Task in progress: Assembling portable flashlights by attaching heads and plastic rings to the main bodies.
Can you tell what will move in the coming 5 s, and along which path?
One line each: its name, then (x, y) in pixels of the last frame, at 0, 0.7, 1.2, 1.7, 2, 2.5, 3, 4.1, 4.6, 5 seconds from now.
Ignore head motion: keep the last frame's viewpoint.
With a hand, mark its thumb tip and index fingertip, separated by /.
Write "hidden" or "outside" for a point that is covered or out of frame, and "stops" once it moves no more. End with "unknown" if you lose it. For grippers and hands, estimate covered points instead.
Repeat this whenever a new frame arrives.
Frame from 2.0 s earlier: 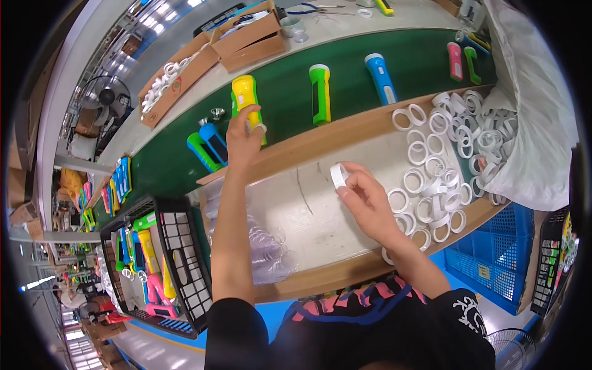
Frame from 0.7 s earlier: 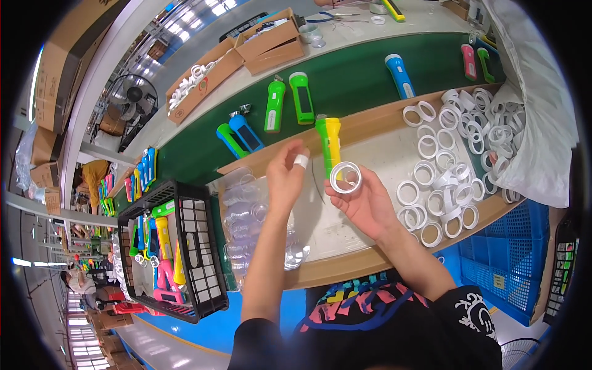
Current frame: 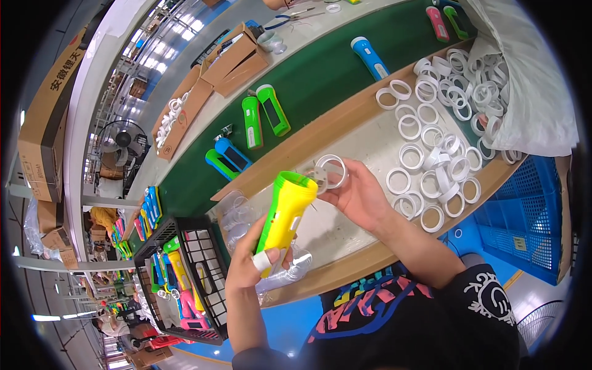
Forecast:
yellow and green flashlight: (284, 218) (305, 217) (290, 212) (297, 232) (305, 221) (311, 229) (323, 238) (335, 242) (330, 242) (326, 240)
white plastic ring: (330, 172) (328, 179) (334, 178) (313, 202) (322, 203) (331, 204) (332, 206) (337, 215) (325, 220) (325, 202)
left hand: (279, 251)/(279, 208) (299, 248)/(293, 210) (279, 254)/(277, 209) (300, 262)/(293, 224) (295, 241)/(308, 219) (308, 255)/(313, 225) (321, 257)/(327, 232) (358, 258)/(338, 239) (358, 257)/(341, 237) (332, 257)/(340, 235)
right hand: (347, 158)/(325, 161) (341, 168)/(323, 161) (340, 165)/(327, 158) (328, 208)/(305, 180) (328, 179)/(315, 182) (327, 177)/(315, 193) (344, 170)/(322, 179) (339, 210)/(342, 195) (347, 217)/(346, 205) (353, 188)/(336, 184)

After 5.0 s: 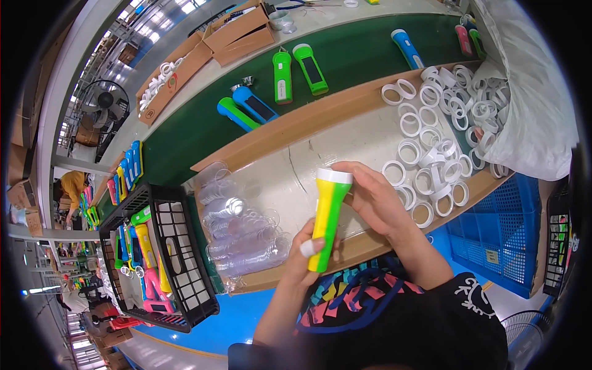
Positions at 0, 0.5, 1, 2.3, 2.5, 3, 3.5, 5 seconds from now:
yellow and green flashlight: (327, 219) (331, 234) (268, 196) (244, 99) stops
white plastic ring: (335, 176) (339, 194) (264, 153) (222, 93) stops
green and pink flashlight: (282, 77) (282, 77) (282, 77) (295, 63) (295, 58) (312, 160) (301, 200) (308, 233)
white plastic ring: hidden hidden hidden (335, 166) (334, 163) (344, 151) (338, 153) (349, 194)
left hand: (324, 240)/(331, 220) (343, 262)/(348, 237) (260, 201)/(279, 202) (305, 94)/(305, 84) (295, 90)/(298, 82) (269, 225)/(275, 215) (269, 257)/(287, 240) (296, 255)/(289, 218)
right hand: (356, 170)/(337, 164) (339, 187)/(325, 177) (378, 180)/(387, 163) (359, 143)/(340, 148) (363, 140)/(346, 146) (369, 135)/(348, 131) (358, 143)/(335, 136) (348, 171)/(316, 174)

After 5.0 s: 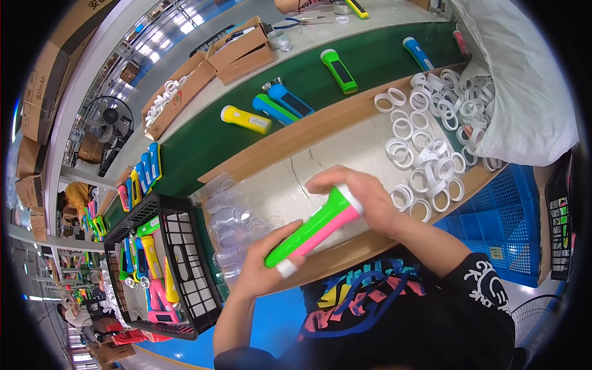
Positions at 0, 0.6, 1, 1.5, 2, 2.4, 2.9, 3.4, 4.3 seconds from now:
green and pink flashlight: (314, 228) (341, 219) (363, 241) (346, 213) (265, 171) (264, 117) stops
white plastic ring: (351, 198) (340, 182) (362, 195) (352, 182) (258, 136) (236, 119) stops
blue and green flashlight: (275, 110) (275, 110) (275, 110) (275, 110) (275, 110) (275, 110) (275, 110) (302, 82) (341, 55)
white plastic ring: hidden hidden hidden hidden hidden (366, 153) (317, 177) (330, 163) (345, 145)
left hand: (303, 253)/(296, 218) (354, 256)/(340, 232) (346, 293)/(382, 265) (352, 252)/(343, 227) (258, 186)/(272, 180) (261, 204)/(255, 189) (259, 193)/(258, 190) (321, 103)/(311, 94) (287, 120)/(290, 104)
right hand: (348, 169)/(319, 176) (347, 174)/(338, 168) (381, 186)/(365, 192) (361, 170)/(346, 168) (385, 163)/(393, 146) (364, 171)/(372, 163) (321, 193)/(315, 161) (330, 180)/(329, 144) (340, 165)/(348, 124)

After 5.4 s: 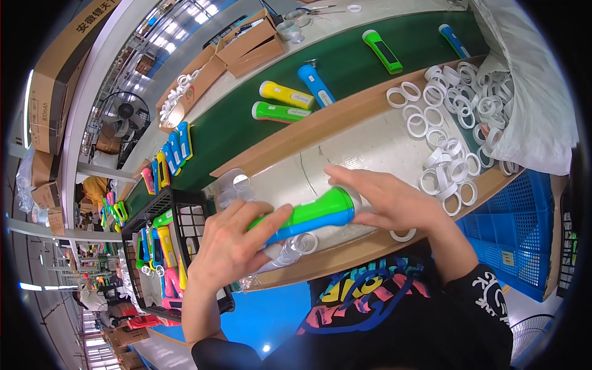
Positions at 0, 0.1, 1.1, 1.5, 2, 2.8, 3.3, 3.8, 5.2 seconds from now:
blue and green flashlight: (303, 217) (311, 226) (331, 228) (337, 222) (330, 205) (349, 272) (338, 280) (337, 234) (374, 240)
white plastic ring: (354, 203) (361, 211) hidden hidden (354, 178) hidden hidden hidden (387, 200)
left hand: (267, 242)/(286, 208) (274, 247)/(289, 214) (312, 250)/(311, 219) (322, 252)/(321, 219) (317, 230)/(319, 197) (321, 300)/(351, 249) (320, 297)/(350, 268) (318, 262)/(337, 218) (378, 261)/(374, 227)
right hand: (354, 222)/(331, 172) (360, 232)/(334, 179) (360, 202)/(332, 191) (356, 195)/(343, 205) (351, 160)/(335, 168) (384, 291)/(364, 265) (367, 319)/(346, 289) (357, 193)/(337, 203) (393, 202)/(381, 204)

